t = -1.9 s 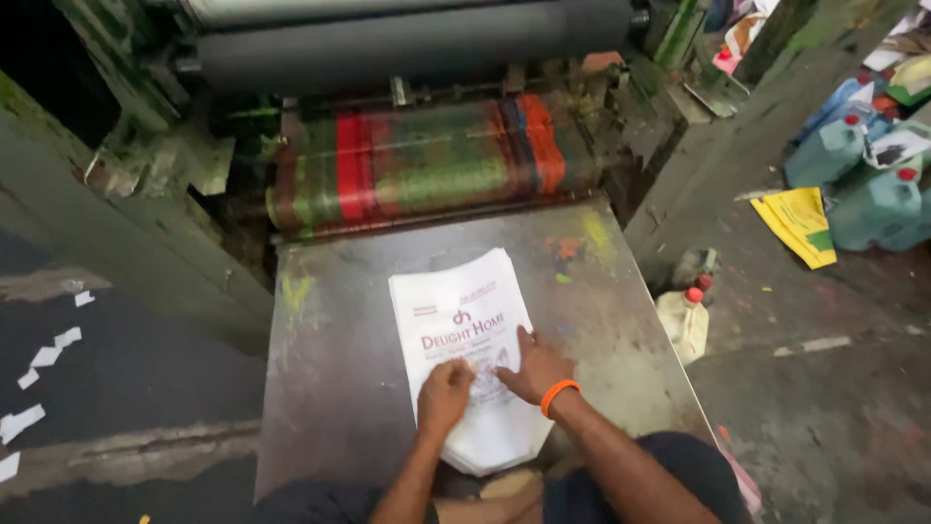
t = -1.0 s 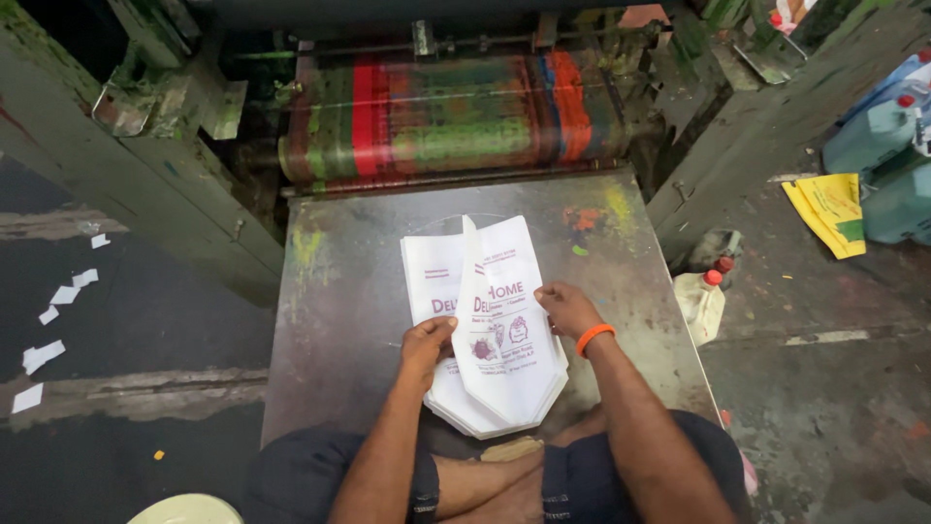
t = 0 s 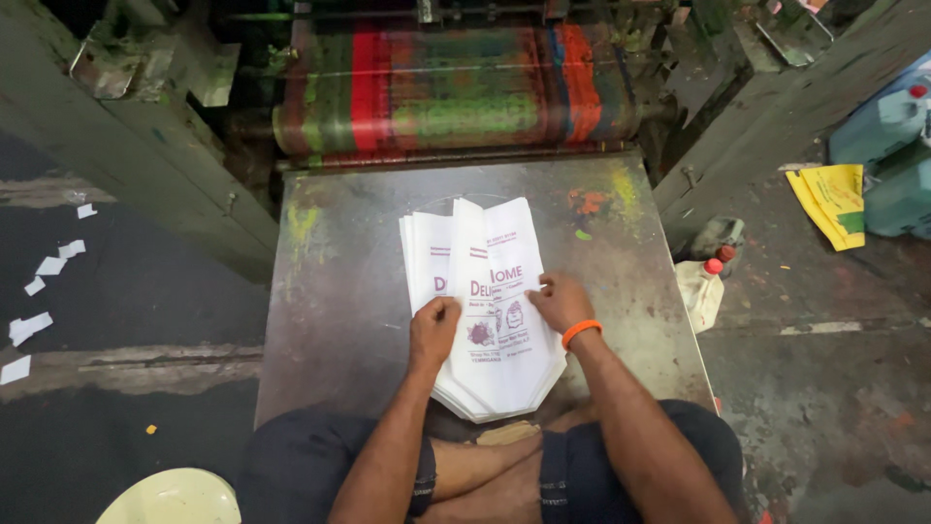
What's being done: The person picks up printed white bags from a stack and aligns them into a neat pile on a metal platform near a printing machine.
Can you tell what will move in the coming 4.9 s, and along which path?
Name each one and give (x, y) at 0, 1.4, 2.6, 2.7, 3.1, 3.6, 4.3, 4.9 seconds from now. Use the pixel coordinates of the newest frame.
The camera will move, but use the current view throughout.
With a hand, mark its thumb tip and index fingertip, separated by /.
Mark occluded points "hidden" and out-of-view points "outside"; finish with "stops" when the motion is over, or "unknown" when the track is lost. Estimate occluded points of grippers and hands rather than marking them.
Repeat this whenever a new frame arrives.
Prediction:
right hand: (526, 295)/(541, 279) (513, 289)/(519, 285) (504, 305)/(525, 286) (521, 296)/(536, 283) (515, 293)/(521, 296) (495, 311)/(499, 305) (490, 322)/(480, 315) (487, 345)/(486, 322)

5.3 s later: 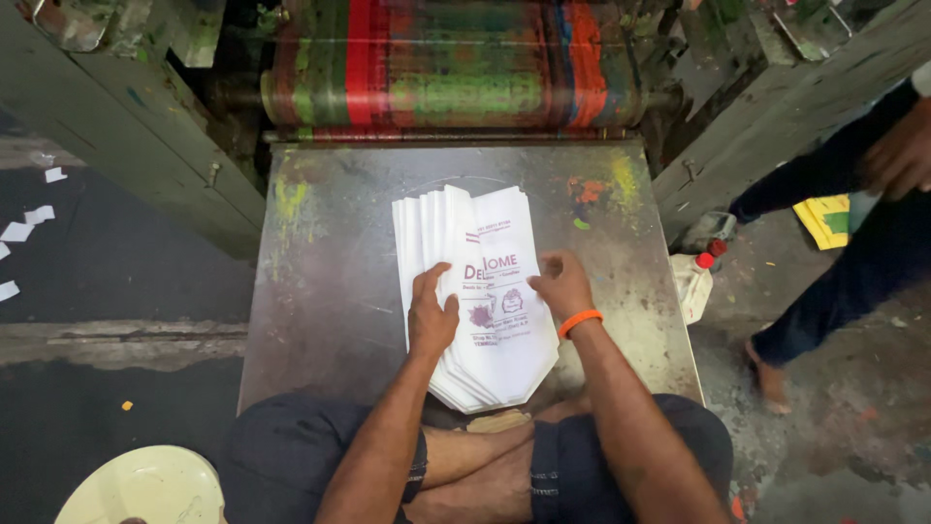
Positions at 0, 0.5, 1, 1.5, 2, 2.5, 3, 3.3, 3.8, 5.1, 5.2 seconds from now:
left hand: (453, 299)/(444, 271) (459, 298)/(460, 287) (460, 296)/(458, 286) (458, 292)/(449, 287) (450, 302)/(464, 282) (476, 289)/(468, 290) (466, 298)/(460, 297) (471, 297)/(471, 289) (466, 297)/(459, 298) (472, 297)/(471, 283) (476, 292)/(473, 286)
right hand: (527, 283)/(536, 262) (481, 315)/(487, 293) (513, 299)/(514, 296) (515, 288)/(523, 276) (505, 296)/(511, 288) (488, 302)/(512, 284) (509, 286)/(523, 294) (481, 307)/(520, 296) (514, 285)/(521, 290) (510, 294)/(502, 291) (502, 309)/(492, 290)

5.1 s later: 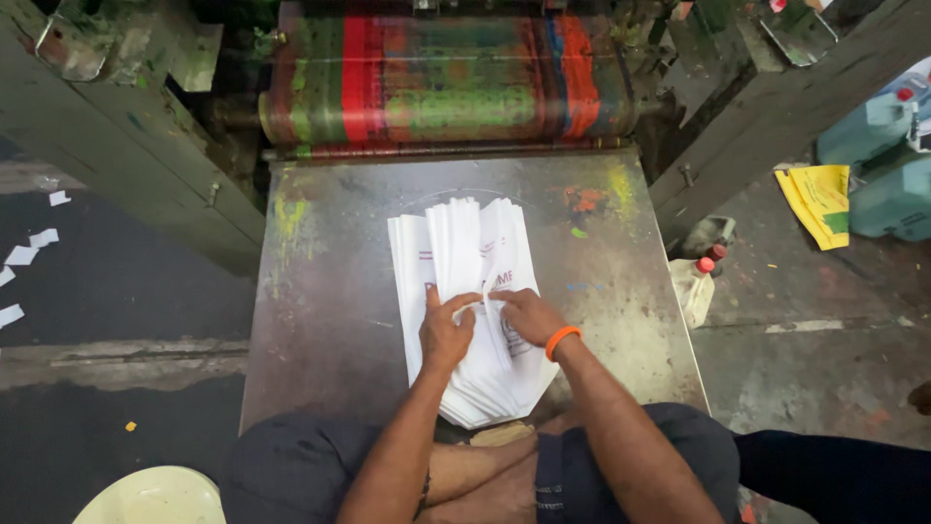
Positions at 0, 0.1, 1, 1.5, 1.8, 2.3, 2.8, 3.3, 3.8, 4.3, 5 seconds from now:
left hand: (471, 309)/(470, 295) (474, 303)/(472, 298) (467, 307)/(456, 303) (463, 313)/(472, 307) (460, 313)/(469, 307) (495, 307)/(468, 314) (475, 313)/(461, 297) (475, 313)/(468, 298) (485, 308)/(478, 309) (482, 309)/(475, 309) (477, 305)/(470, 310)
right hand: (508, 305)/(500, 302) (501, 320)/(491, 302) (519, 299)/(515, 289) (529, 310)/(538, 298) (527, 308)/(538, 295) (483, 331)/(523, 286) (505, 324)/(521, 306) (524, 306)/(527, 304) (517, 302)/(509, 306) (515, 305)/(523, 299) (516, 308)/(529, 297)

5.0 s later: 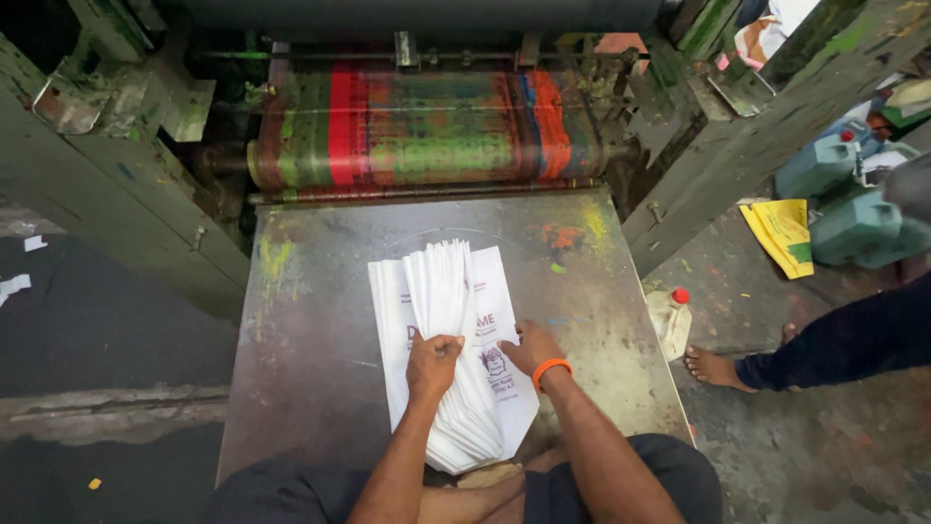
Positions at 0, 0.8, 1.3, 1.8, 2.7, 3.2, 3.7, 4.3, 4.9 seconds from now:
stack of printed white bags: (452, 354) (457, 339) (483, 267) (437, 293) (445, 361) (443, 360) stops
right hand: (501, 343)/(514, 332) (479, 354)/(509, 331) (526, 330)/(535, 326) (499, 342)/(506, 331) (478, 355)/(491, 346) (469, 363)/(477, 352) (481, 349)/(486, 348) (496, 354)/(518, 340) (482, 351)/(480, 330)

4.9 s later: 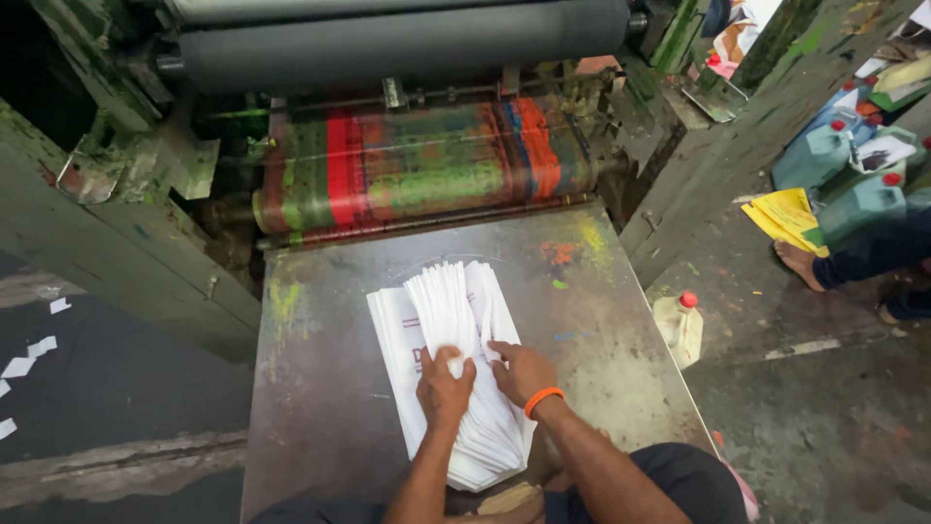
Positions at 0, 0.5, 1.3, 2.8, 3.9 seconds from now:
stack of printed white bags: (454, 373) (452, 372) (450, 370) (452, 374) (454, 346)
right hand: (494, 366)/(491, 346) (487, 365)/(487, 355) (493, 360)/(494, 356) (500, 349)/(508, 367) (500, 355)/(507, 361)

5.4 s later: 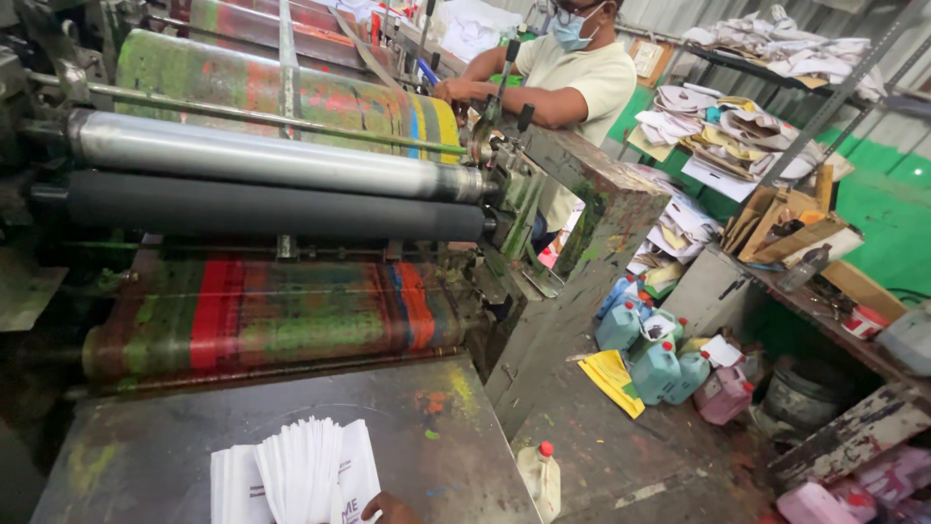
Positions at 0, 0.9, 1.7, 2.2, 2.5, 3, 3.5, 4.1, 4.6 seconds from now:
stack of printed white bags: (298, 477) outside outside outside outside outside outside stops
left hand: outside/(335, 516) outside/(319, 523) (333, 520)/outside outside (324, 523)/outside (319, 516)/(308, 519) outside outside outside/(322, 523)
right hand: outside outside/(359, 512) outside outside outside outside/(326, 518) (378, 515)/(386, 482) outside/(346, 517) outside/(346, 514)

